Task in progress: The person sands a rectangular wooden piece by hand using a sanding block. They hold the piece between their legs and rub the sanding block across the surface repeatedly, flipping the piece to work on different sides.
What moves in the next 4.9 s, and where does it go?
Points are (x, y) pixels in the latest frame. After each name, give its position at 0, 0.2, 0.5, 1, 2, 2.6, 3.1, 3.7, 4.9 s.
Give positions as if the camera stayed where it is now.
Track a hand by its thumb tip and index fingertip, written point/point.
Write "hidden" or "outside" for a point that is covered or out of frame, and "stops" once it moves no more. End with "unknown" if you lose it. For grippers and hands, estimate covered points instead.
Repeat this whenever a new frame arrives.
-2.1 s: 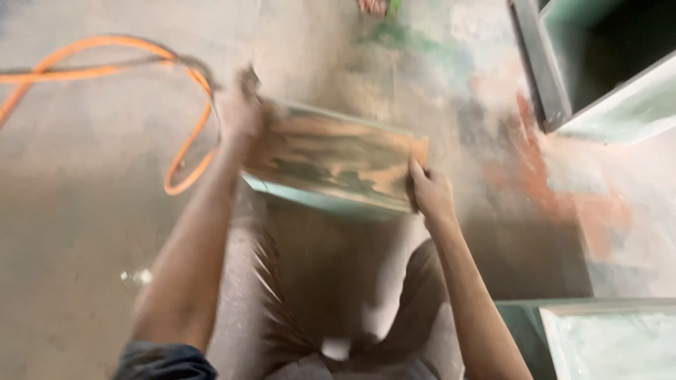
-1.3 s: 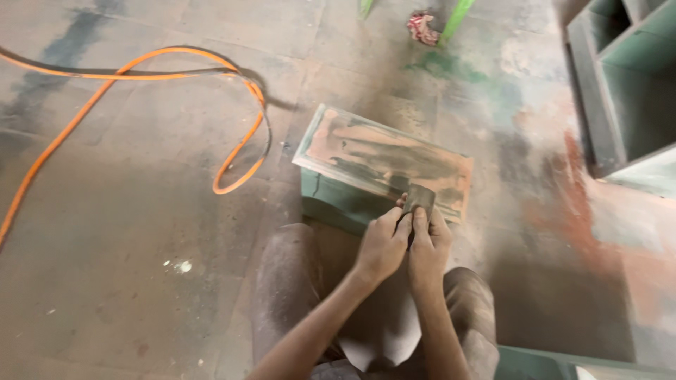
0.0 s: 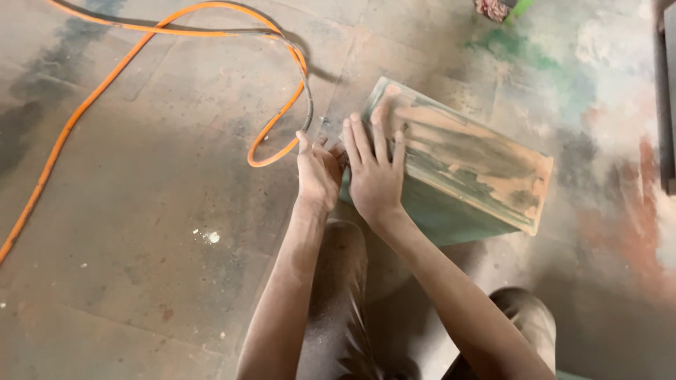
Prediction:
green wooden drawer with patchy orange front: (449, 164) (450, 163) (454, 163) (454, 159) (441, 150) (437, 152) (426, 143) (424, 138) (423, 123)
dark folded sandpaper block: (409, 164) (401, 159) hidden hidden hidden (503, 203) hidden hidden (528, 225)
left hand: (296, 134)/(328, 133) (294, 129)/(321, 134) (299, 121)/(324, 130) (382, 132)/(371, 97) (401, 170)/(403, 133) (425, 187)/(425, 149) (498, 168)/(498, 140) (501, 139)/(505, 122) (512, 131)/(506, 106)
right hand: (367, 161)/(354, 129) (386, 181)/(375, 151) (383, 176)/(367, 147) (427, 206)/(435, 170) (437, 229)/(461, 191) (463, 238)/(497, 201) (461, 225)/(488, 194) (492, 235)/(505, 197) (526, 236)/(538, 235)

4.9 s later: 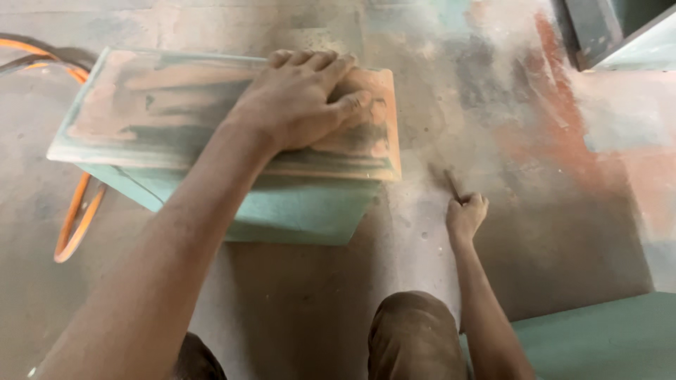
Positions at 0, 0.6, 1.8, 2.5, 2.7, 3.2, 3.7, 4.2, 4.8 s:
green wooden drawer with patchy orange front: (232, 129) (238, 114) (245, 180) (241, 217) (238, 227) (233, 222) (229, 233) stops
dark folded sandpaper block: (452, 185) (394, 122) (403, 199) (381, 248) hidden hidden hidden hidden hidden
left hand: (364, 99)/(350, 57) (359, 68)/(354, 51) (372, 154)/(358, 112) (344, 170)/(319, 157) (347, 167)/(323, 160) (349, 165)/(322, 156) (349, 187)/(324, 170) (349, 190)/(326, 177) (354, 195)/(326, 174)
right hand: (453, 199)/(466, 192) (411, 159)/(389, 109) (409, 207)/(425, 174) (367, 279)/(392, 223) (371, 203)/(395, 155) (360, 236)/(389, 193) (362, 253)/(387, 207) (357, 222)/(366, 185) (362, 264)/(400, 219)

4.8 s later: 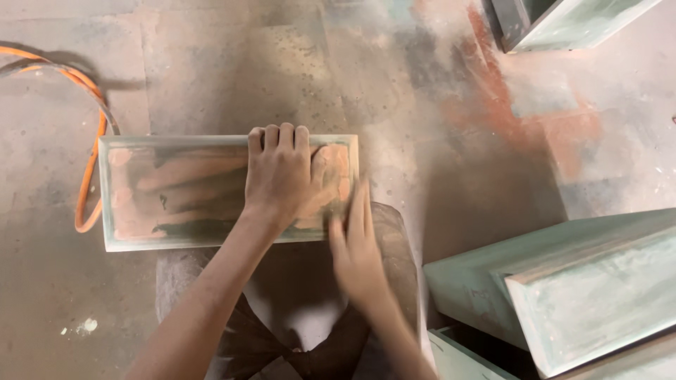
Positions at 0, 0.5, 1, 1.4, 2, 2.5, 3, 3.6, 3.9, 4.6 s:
green wooden drawer with patchy orange front: (229, 191) (231, 190) (230, 190) (230, 190) (231, 190) (231, 187) (231, 184) (234, 179) (231, 172) (221, 158)
dark folded sandpaper block: hidden hidden hidden (354, 122) hidden hidden hidden hidden (362, 196) hidden
left hand: (325, 153)/(302, 138) (324, 153)/(302, 138) (322, 151)/(303, 140) (322, 145)/(302, 139) (321, 143)/(302, 135) (323, 143)/(303, 138) (321, 141)/(303, 133) (324, 136)/(305, 128) (321, 124)/(302, 116) (322, 111)/(300, 93)
right hand: (335, 205)/(362, 170) (333, 189)/(368, 160) (330, 156)/(354, 121) (330, 154)/(353, 121) (333, 199)/(355, 162) (339, 163)/(356, 127) (338, 189)/(353, 151) (333, 199)/(361, 161) (337, 215)/(365, 177) (332, 189)/(350, 151)

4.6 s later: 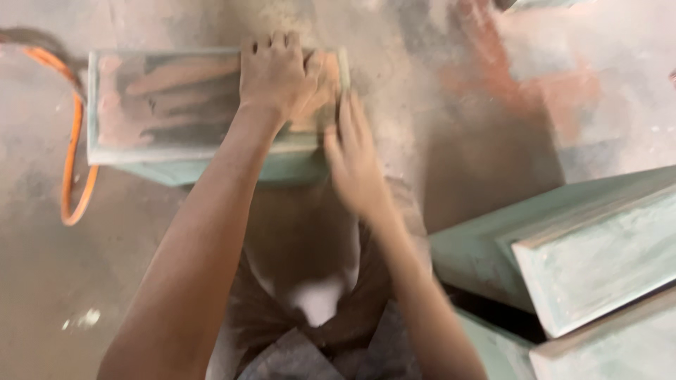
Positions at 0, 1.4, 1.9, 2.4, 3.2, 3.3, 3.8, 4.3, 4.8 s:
green wooden drawer with patchy orange front: (217, 111) (224, 101) (222, 105) (223, 100) (222, 101) (222, 103) (223, 104) (229, 101) (240, 117)
dark folded sandpaper block: hidden (361, 169) (345, 117) (335, 174) (352, 152) (354, 150) (364, 137) (351, 106) (338, 74)
left hand: (316, 58)/(293, 41) (312, 53)/(296, 24) (312, 61)/(295, 32) (312, 50)/(293, 24) (314, 50)/(294, 22) (314, 51)/(293, 22) (313, 49)/(294, 23) (309, 39)/(300, 25) (253, 80)/(232, 50)
right hand: (329, 132)/(346, 94) (372, 200)/(367, 161) (350, 163)/(348, 90) (356, 195)/(345, 158) (337, 110)/(353, 103) (334, 78)/(347, 78) (364, 145)/(378, 114) (322, 127)/(327, 92) (314, 109)/(328, 73)

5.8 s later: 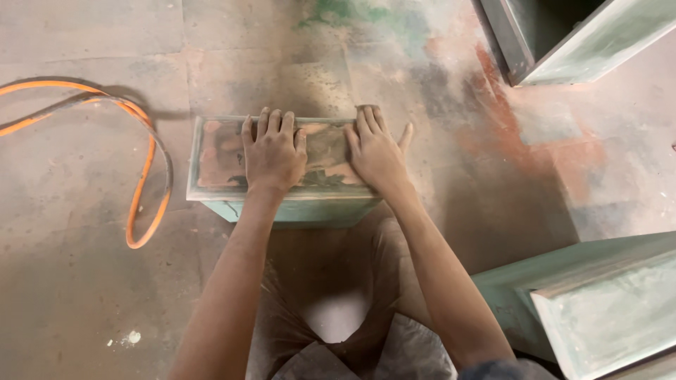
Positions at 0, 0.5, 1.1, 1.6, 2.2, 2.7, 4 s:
green wooden drawer with patchy orange front: (290, 164) (295, 160) (307, 159) (311, 163) (308, 162) (305, 158) (301, 152)
dark folded sandpaper block: (368, 116) (324, 134) (356, 117) hidden hidden hidden (371, 167)
left hand: (301, 133)/(287, 113) (256, 116)/(251, 121) (197, 115)/(203, 134) (196, 117)/(211, 142) (195, 121)/(207, 152) (203, 121)/(211, 152) (202, 118)/(206, 147)
right hand: (353, 136)/(361, 114) (316, 158)/(326, 128) (322, 138)/(323, 128) (291, 150)/(291, 123) (285, 180)/(276, 154) (341, 182)/(351, 146) (356, 217)/(351, 161)

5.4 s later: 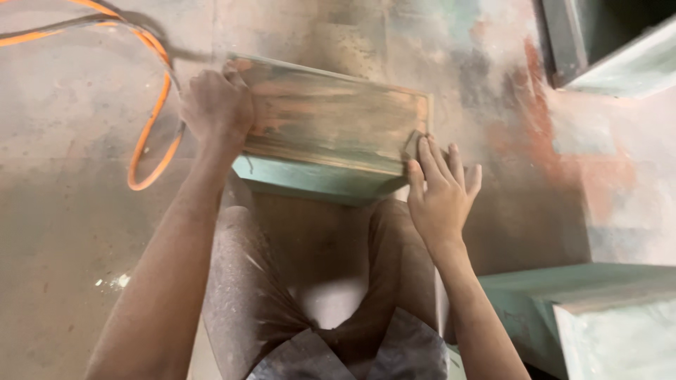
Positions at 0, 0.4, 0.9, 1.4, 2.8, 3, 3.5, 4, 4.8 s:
green wooden drawer with patchy orange front: (330, 122) (308, 120) (301, 109) (300, 124) (298, 129) (297, 125) (298, 126) (299, 130) (296, 122)
dark folded sandpaper block: (420, 149) (397, 157) (404, 139) (401, 155) (402, 111) (401, 163) (401, 120) (399, 110) (397, 148)
left hand: (228, 63)/(224, 91) (310, 89)/(301, 56) (383, 110)/(382, 84) (379, 128)/(382, 100) (378, 143)/(369, 109) (377, 140)/(369, 108) (376, 141)/(370, 113) (377, 139)/(372, 110) (380, 132)/(370, 105)
right hand: (396, 160)/(415, 134) (406, 188)/(398, 144) (436, 175)/(403, 128) (425, 183)/(394, 146) (429, 150)/(397, 110) (429, 182)/(397, 143) (423, 149)/(394, 118) (414, 140)/(394, 107) (415, 163)/(393, 128)

